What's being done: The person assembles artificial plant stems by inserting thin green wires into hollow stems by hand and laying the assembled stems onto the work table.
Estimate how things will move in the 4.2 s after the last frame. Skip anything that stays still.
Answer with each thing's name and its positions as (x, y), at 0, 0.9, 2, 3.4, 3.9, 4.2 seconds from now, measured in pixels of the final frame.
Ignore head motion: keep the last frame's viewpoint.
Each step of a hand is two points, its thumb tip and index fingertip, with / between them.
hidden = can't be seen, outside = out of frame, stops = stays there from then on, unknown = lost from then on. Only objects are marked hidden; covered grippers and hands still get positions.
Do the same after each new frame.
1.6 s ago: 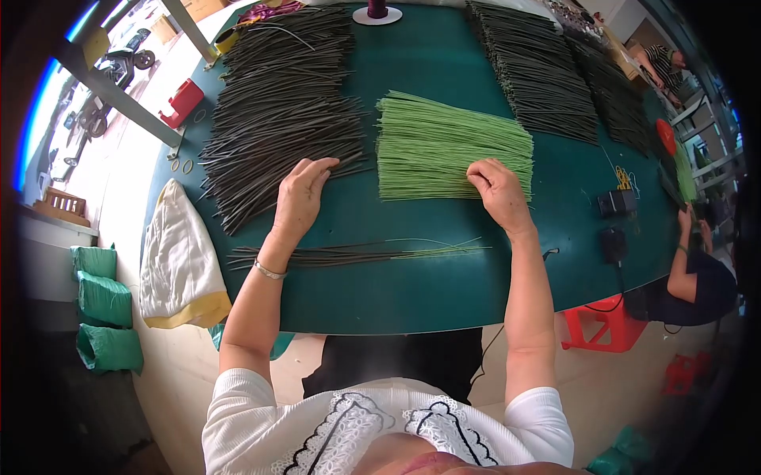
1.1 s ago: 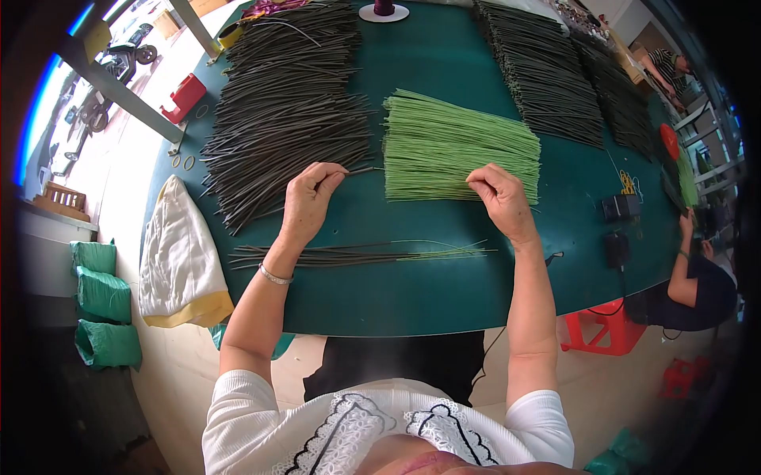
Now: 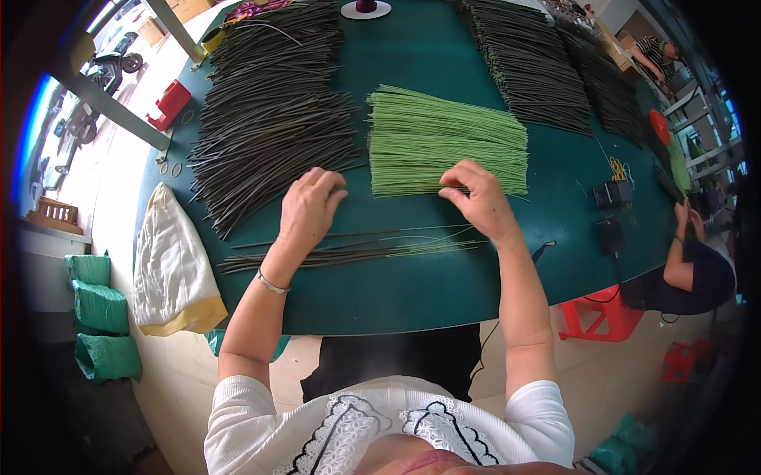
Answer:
dark hollow stem: hidden (297, 188) (296, 192) (280, 206) (297, 219) (312, 239)
thin green wire: hidden (445, 179) (435, 178) (409, 183) (360, 212) (387, 227)
left hand: (345, 197)/(342, 188) (323, 177)/(320, 175) (333, 184)/(336, 183) (349, 196)/(347, 191) (377, 219)/(374, 214) (368, 230)/(365, 228)
right hand: (438, 200)/(440, 191) (457, 175)/(460, 174) (449, 176)/(454, 175) (440, 178)/(442, 178) (401, 198)/(403, 195) (422, 190)/(426, 190)

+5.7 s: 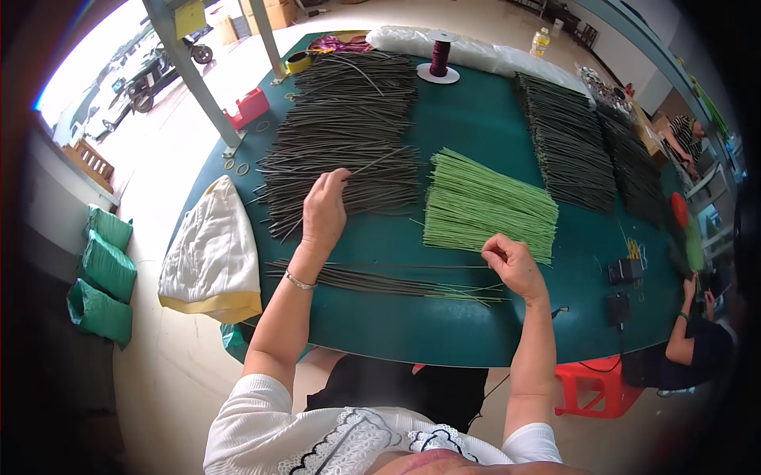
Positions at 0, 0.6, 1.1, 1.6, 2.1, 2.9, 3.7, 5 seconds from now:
dark hollow stem: (342, 178) (348, 224) (354, 223) (352, 223) (370, 265) hidden hidden hidden
thin green wire: (476, 249) (491, 236) (488, 232) (479, 236) (471, 285) hidden hidden hidden
dark hollow stem: hidden hidden hidden hidden hidden (344, 208) (358, 211) (373, 263)
thin green wire: hidden hidden hidden hidden hidden (493, 233) (492, 227) (477, 274)
left hand: (344, 183)/(347, 175) (390, 213)/(392, 206) (393, 213)/(397, 210) (399, 220)/(400, 214) (405, 241)/(402, 236) (364, 197)/(366, 192) (388, 209)/(390, 203) (383, 217)/(380, 211)
right hand: (480, 255)/(482, 255) (498, 240)/(498, 239) (498, 237)/(498, 234) (492, 241)/(493, 239) (482, 254)/(485, 245) (503, 235)/(505, 235) (506, 230)/(508, 229) (499, 247)/(503, 239)

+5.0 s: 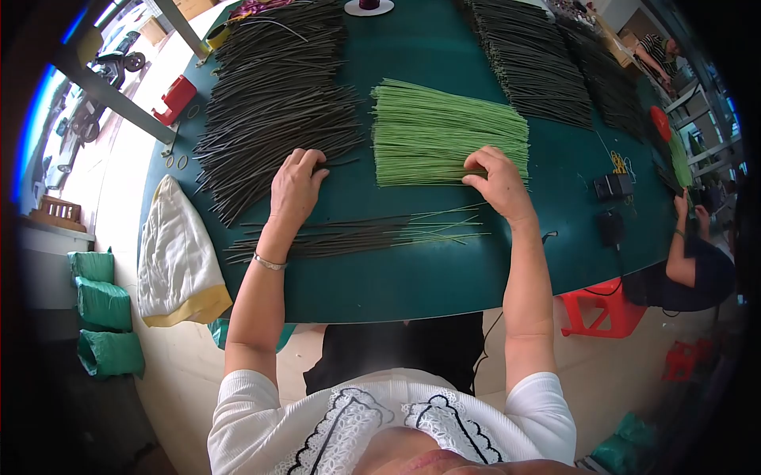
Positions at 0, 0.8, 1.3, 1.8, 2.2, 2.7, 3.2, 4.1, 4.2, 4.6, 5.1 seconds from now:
dark hollow stem: (297, 177) (296, 189) (288, 189) (287, 191) (288, 193) (315, 206) (333, 225) hidden hidden hidden hidden
thin green wire: hidden (453, 172) (444, 164) (429, 166) (427, 168) (423, 202) (448, 216) hidden hidden hidden hidden
left hand: (327, 170)/(322, 164) (339, 175)/(342, 167) (340, 173)/(344, 169) (342, 173)/(345, 169) (345, 175)/(347, 171) (374, 204)/(373, 198) (357, 186)/(349, 180) (343, 173)/(347, 174) stops
right hand: (465, 176)/(468, 167) (466, 173)/(467, 170) (464, 165)/(467, 163) (455, 169)/(459, 166) (452, 170)/(456, 169) (408, 208)/(408, 201) (463, 175)/(467, 170) (458, 166)/(461, 165) stops

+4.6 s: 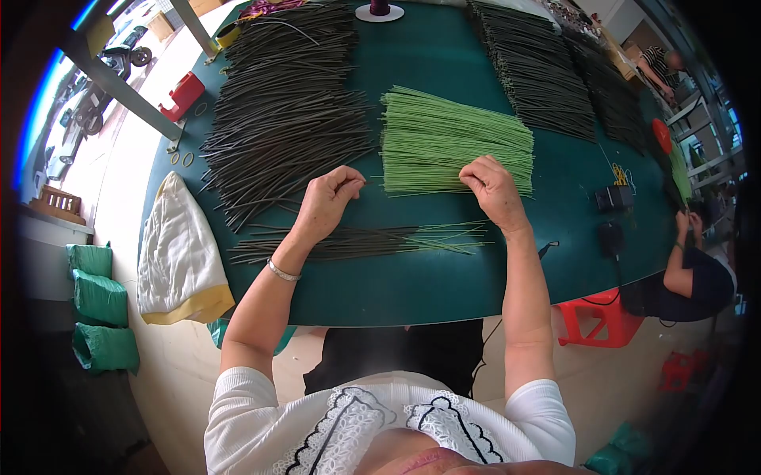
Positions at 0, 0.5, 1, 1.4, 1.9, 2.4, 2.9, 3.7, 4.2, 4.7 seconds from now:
dark hollow stem: (302, 198) (299, 198) (318, 218) (324, 221) (334, 234) hidden hidden hidden hidden hidden
thin green wire: (444, 177) (439, 177) (411, 198) (419, 211) (444, 220) hidden hidden hidden hidden hidden
dark hollow stem: hidden hidden hidden hidden hidden (303, 174) (303, 194) (298, 193) (321, 220) (336, 230)
thin green wire: hidden hidden hidden hidden hidden (463, 175) (461, 177) (442, 175) (436, 217) (448, 217)
left hand: (358, 181)/(361, 183) (355, 179)/(357, 180) (385, 204)/(381, 200) (388, 210)/(383, 206) (316, 216)/(306, 216) (342, 161)/(337, 159) (353, 178)/(355, 170) (356, 178)/(359, 177) (394, 217)/(391, 214) (341, 174)/(337, 166)
right hand: (461, 177)/(465, 177) (461, 178)/(465, 178) (422, 207)/(421, 196) (426, 212)/(427, 210) (453, 219)/(453, 210) (478, 177)/(481, 175) (480, 176)/(481, 176) (468, 177)/(473, 176) (415, 218)/(410, 211) (473, 183)/(477, 180)

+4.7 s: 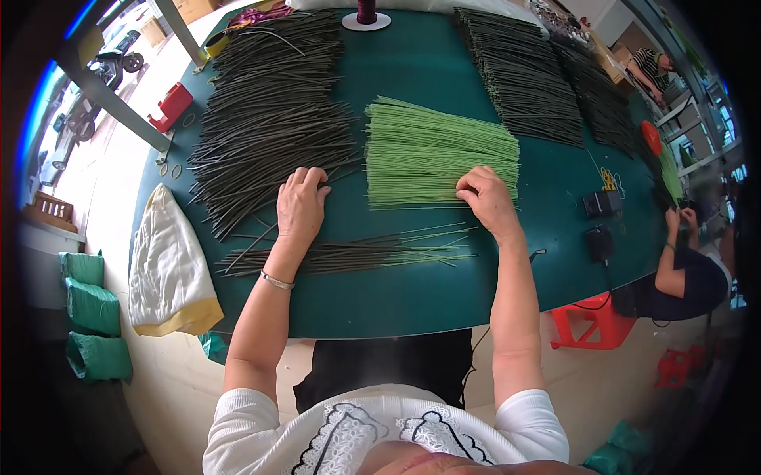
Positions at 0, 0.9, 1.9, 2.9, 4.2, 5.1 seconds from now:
dark hollow stem: (297, 194) (295, 192) (299, 199) (291, 207) (322, 245) hidden
thin green wire: hidden (445, 186) (432, 189) (431, 189) (427, 229) hidden
left hand: (325, 187)/(321, 180) (308, 188)/(313, 180) (327, 192)/(331, 190) (333, 192)/(333, 195) (340, 196)/(332, 190) (327, 186)/(324, 180)
right hand: (458, 194)/(461, 190) (455, 188)/(459, 190) (443, 199)/(442, 194) (446, 198)/(445, 194) (427, 219)/(430, 210) (449, 191)/(453, 187)

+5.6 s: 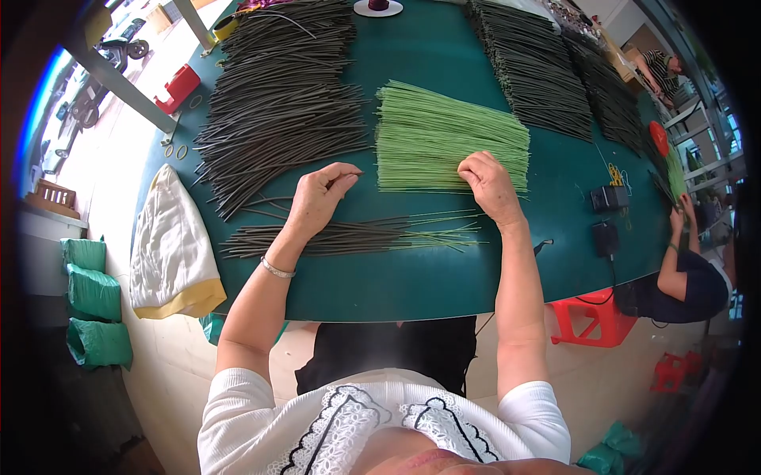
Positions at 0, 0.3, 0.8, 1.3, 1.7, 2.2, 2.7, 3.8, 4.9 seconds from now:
dark hollow stem: (297, 194) (296, 195) (296, 196) (321, 219) (334, 221) hidden hidden hidden hidden
thin green wire: (446, 172) (438, 171) (433, 173) (428, 220) (444, 212) hidden hidden hidden hidden
dark hollow stem: hidden hidden hidden hidden hidden (302, 179) (301, 188) (298, 198) (331, 220)
thin green wire: hidden hidden hidden hidden hidden (451, 177) (447, 169) (424, 188) (443, 208)
left hand: (353, 178)/(356, 174) (352, 176)/(356, 175) (352, 178)/(355, 176) (384, 218)/(380, 212) (327, 162)/(325, 155) (328, 162)/(329, 156) (345, 172)/(348, 169) (366, 193)/(362, 190) (307, 164)/(309, 162)
right hand: (459, 173)/(462, 172) (456, 172)/(458, 170) (453, 175)/(455, 172) (401, 222)/(398, 211) (460, 180)/(463, 175) (460, 178)/(463, 178) (462, 169)/(465, 168) (430, 190)/(432, 183) (467, 172)/(468, 171)

